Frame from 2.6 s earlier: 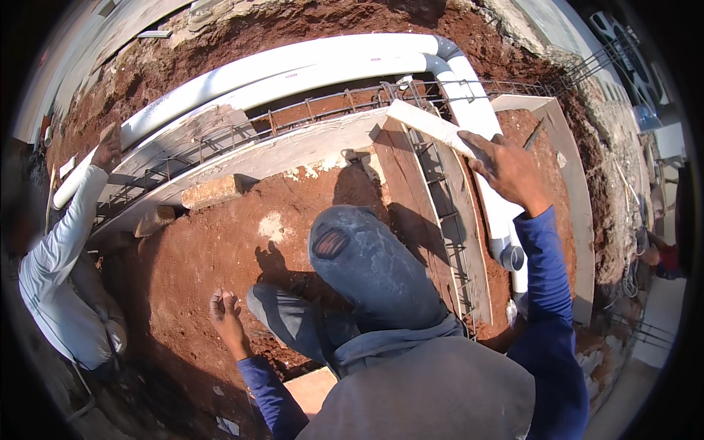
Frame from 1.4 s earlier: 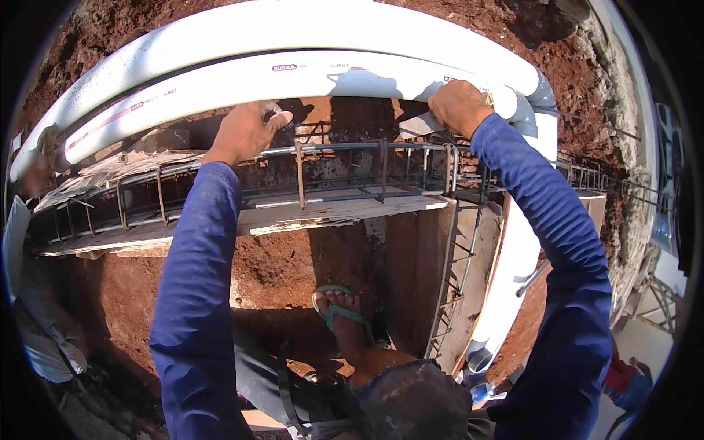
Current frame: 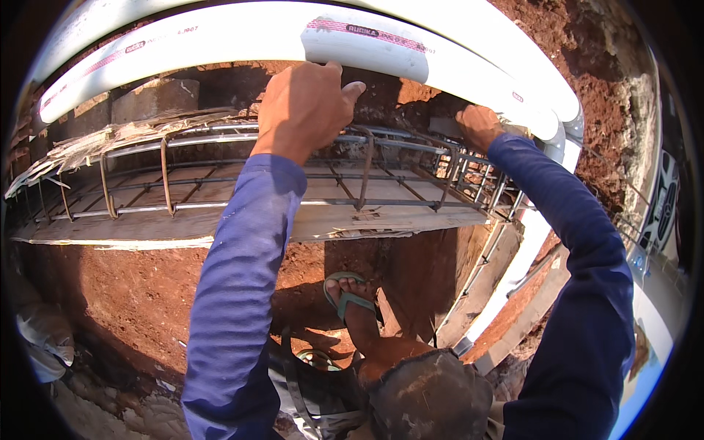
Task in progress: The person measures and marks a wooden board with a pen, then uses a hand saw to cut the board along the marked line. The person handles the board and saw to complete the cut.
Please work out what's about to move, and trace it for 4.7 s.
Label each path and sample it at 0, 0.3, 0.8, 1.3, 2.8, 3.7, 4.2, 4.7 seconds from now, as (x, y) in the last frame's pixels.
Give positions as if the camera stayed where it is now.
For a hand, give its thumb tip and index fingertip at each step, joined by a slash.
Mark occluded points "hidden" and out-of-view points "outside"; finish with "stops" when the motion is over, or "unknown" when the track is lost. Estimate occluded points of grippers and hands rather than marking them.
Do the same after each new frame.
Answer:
narrow wooden strip: (447, 126) (446, 126) (487, 100) hidden outside (327, 408) (332, 404) (331, 403)
large whitish plywood board: hidden hidden hidden outside outside (363, 378) (368, 380) (369, 382)
left hand: (357, 86)/(325, 80) (357, 86)/(322, 79) (337, 83)/(308, 67) (245, 432)/(235, 426) outside (397, 394)/(395, 391) stops
right hand: (468, 121)/(465, 120) (464, 119)/(468, 121) (540, 154)/(543, 116) unknown

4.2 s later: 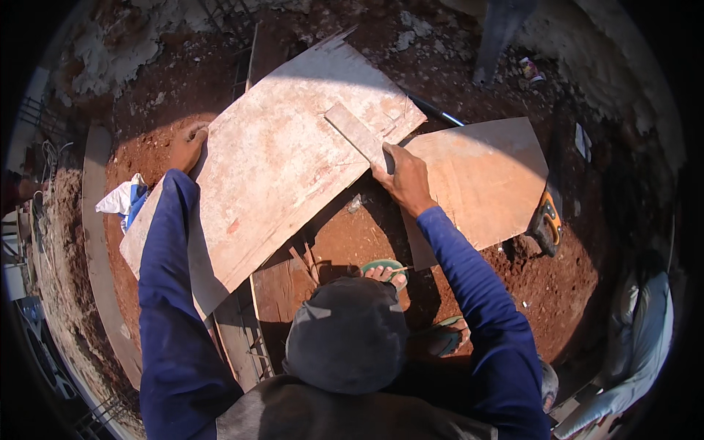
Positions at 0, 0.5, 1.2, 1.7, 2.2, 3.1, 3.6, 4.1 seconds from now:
narrow wooden strip: (360, 137) (362, 138) (362, 146) (355, 146) (356, 147) (423, 119) (479, 155) (479, 155)
large whitish plywood board: (280, 167) (280, 170) (272, 173) (268, 171) (264, 170) (259, 174) stops
left hand: (205, 131)/(209, 126) (209, 130)/(211, 124) (221, 126)/(218, 113) (217, 124)/(214, 112) (249, 118)/(242, 96) (321, 125)/(312, 93) (320, 126)/(311, 95) (325, 122)/(316, 91)
right hand: (376, 166)/(388, 146) (378, 167)/(390, 148) (375, 173)/(387, 156) (368, 171)/(379, 155) (368, 173)/(379, 156) (427, 150)/(441, 138) unknown

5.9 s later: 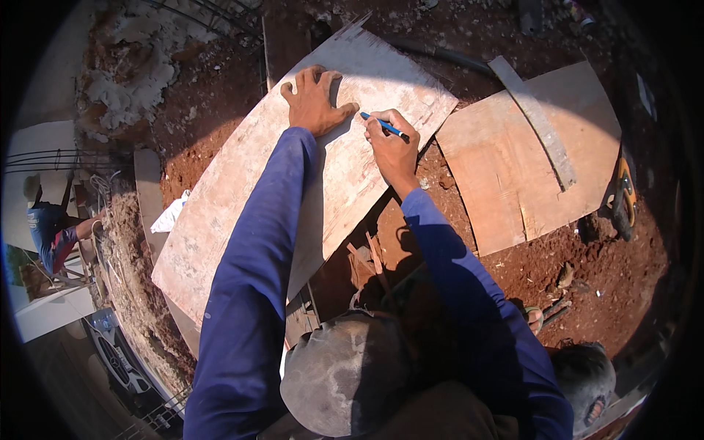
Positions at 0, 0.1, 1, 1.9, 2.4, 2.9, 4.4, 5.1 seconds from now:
large whitish plywood board: (308, 170) (308, 170) (308, 170) (308, 170) (308, 170) (308, 170) (426, 222) (472, 179)
blue pencil: (385, 125) (387, 123) (388, 120) (654, 185) hidden hidden hidden hidden
right hand: (373, 121)/(373, 120) (376, 117)/(376, 117) (374, 115)/(373, 115) (636, 158)/(640, 132) unknown

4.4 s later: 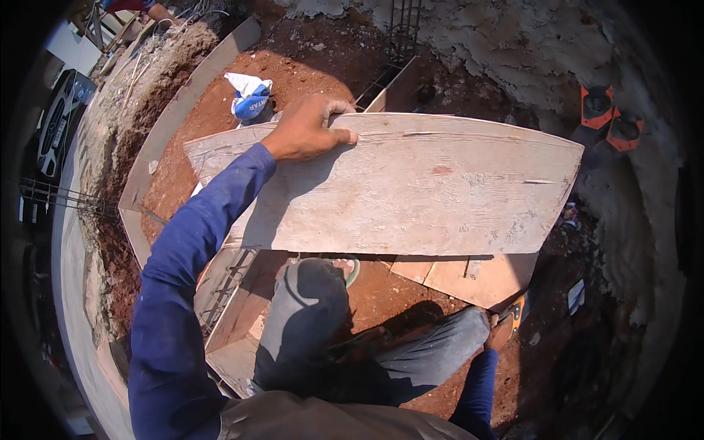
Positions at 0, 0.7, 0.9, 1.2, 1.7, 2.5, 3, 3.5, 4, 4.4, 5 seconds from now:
large whitish plywood board: (396, 187) (417, 222) (410, 222) (410, 221) (413, 207) (404, 233) stops
hand saw with yellow-orange and black handle: (517, 308) (542, 313) (514, 306) (508, 301) (510, 273) (413, 228) (411, 228) (411, 221) (415, 211) (419, 210) (425, 184)
left hand: (351, 139)/(348, 120) (420, 172)/(422, 166) (396, 149)/(395, 150) (385, 149)/(370, 151) (406, 120)/(382, 117) (403, 163)/(385, 162) (404, 165)/(386, 161) (405, 164)/(388, 160) (407, 166)/(388, 164) (409, 165)/(391, 164) (415, 163)/(396, 161)
right hand: (496, 317)/(512, 312) (513, 368)/(513, 374) (484, 369)/(485, 378) (480, 359)/(484, 363) (488, 342)/(500, 345) (402, 266)/(418, 258) (400, 268)/(416, 258) (402, 259)/(417, 252) (406, 243)/(419, 233) (411, 247)/(424, 237) (420, 216)/(430, 209)

